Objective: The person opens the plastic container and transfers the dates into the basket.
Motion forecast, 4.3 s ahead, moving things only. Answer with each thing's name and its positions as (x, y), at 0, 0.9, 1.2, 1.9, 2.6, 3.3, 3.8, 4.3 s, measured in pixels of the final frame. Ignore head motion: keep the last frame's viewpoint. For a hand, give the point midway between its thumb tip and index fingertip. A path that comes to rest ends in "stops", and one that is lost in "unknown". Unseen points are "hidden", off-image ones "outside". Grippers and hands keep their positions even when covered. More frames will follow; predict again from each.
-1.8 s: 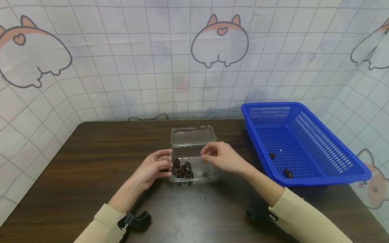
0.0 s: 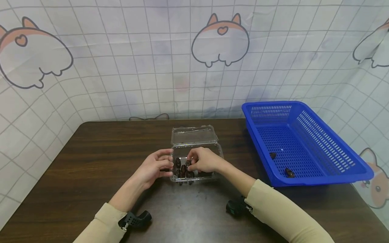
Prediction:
dark brown date: (188, 163) (189, 162) (189, 161) (194, 158) (204, 155) (220, 145) (237, 140) (252, 136)
right hand: (188, 164) (187, 157) (187, 157) (193, 154) (203, 149) (221, 141) (237, 135) (253, 133)

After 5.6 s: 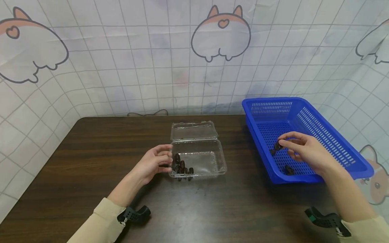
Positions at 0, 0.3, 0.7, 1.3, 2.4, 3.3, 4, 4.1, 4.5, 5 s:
dark brown date: (278, 146) (286, 152) (297, 162) stops
right hand: (276, 141) (276, 144) (266, 139) (237, 139) (199, 156) (191, 163) (191, 169) stops

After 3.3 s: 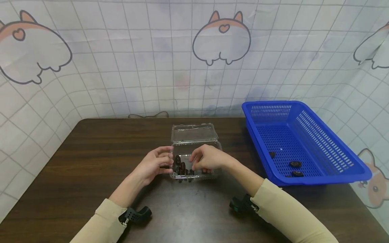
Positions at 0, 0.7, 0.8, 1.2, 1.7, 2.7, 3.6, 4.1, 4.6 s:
dark brown date: (191, 172) (191, 172) (191, 172) (190, 171) (190, 170) (193, 156) (204, 151) (217, 147) (238, 141)
right hand: (191, 164) (191, 171) (191, 172) (192, 172) (190, 171) (194, 154) (205, 150) (217, 147) (238, 141)

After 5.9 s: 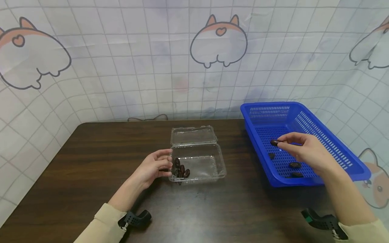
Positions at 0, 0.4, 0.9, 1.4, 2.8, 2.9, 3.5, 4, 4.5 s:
dark brown date: (275, 143) (292, 168) stops
right hand: (275, 142) (272, 142) (247, 140) (222, 146) (189, 169) (188, 170) (187, 172) (186, 171) (185, 169)

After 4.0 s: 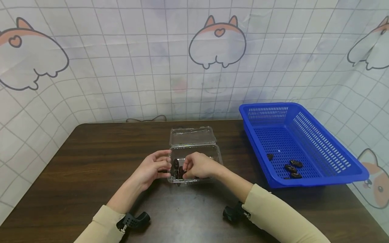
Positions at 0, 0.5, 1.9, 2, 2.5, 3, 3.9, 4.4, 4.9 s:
dark brown date: (184, 173) (184, 172) (210, 154) (214, 154) (234, 150) (255, 142) (276, 144) (280, 148) (288, 172)
right hand: (185, 172) (183, 170) (209, 151) (212, 150) (231, 146) (250, 141) (272, 140) (276, 144) (272, 143)

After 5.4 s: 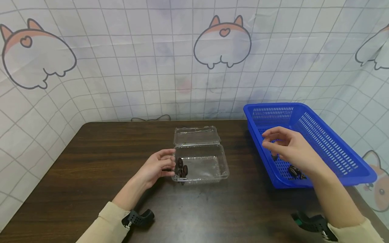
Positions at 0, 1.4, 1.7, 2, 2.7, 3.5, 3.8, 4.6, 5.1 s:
dark brown date: (185, 170) (185, 170) (185, 170) (185, 170) (185, 169) (185, 169) (184, 168) (194, 160) (204, 160)
right hand: (260, 139) (199, 157) (192, 160) (187, 163) (185, 167) (185, 167) (185, 166) (192, 160) (202, 159)

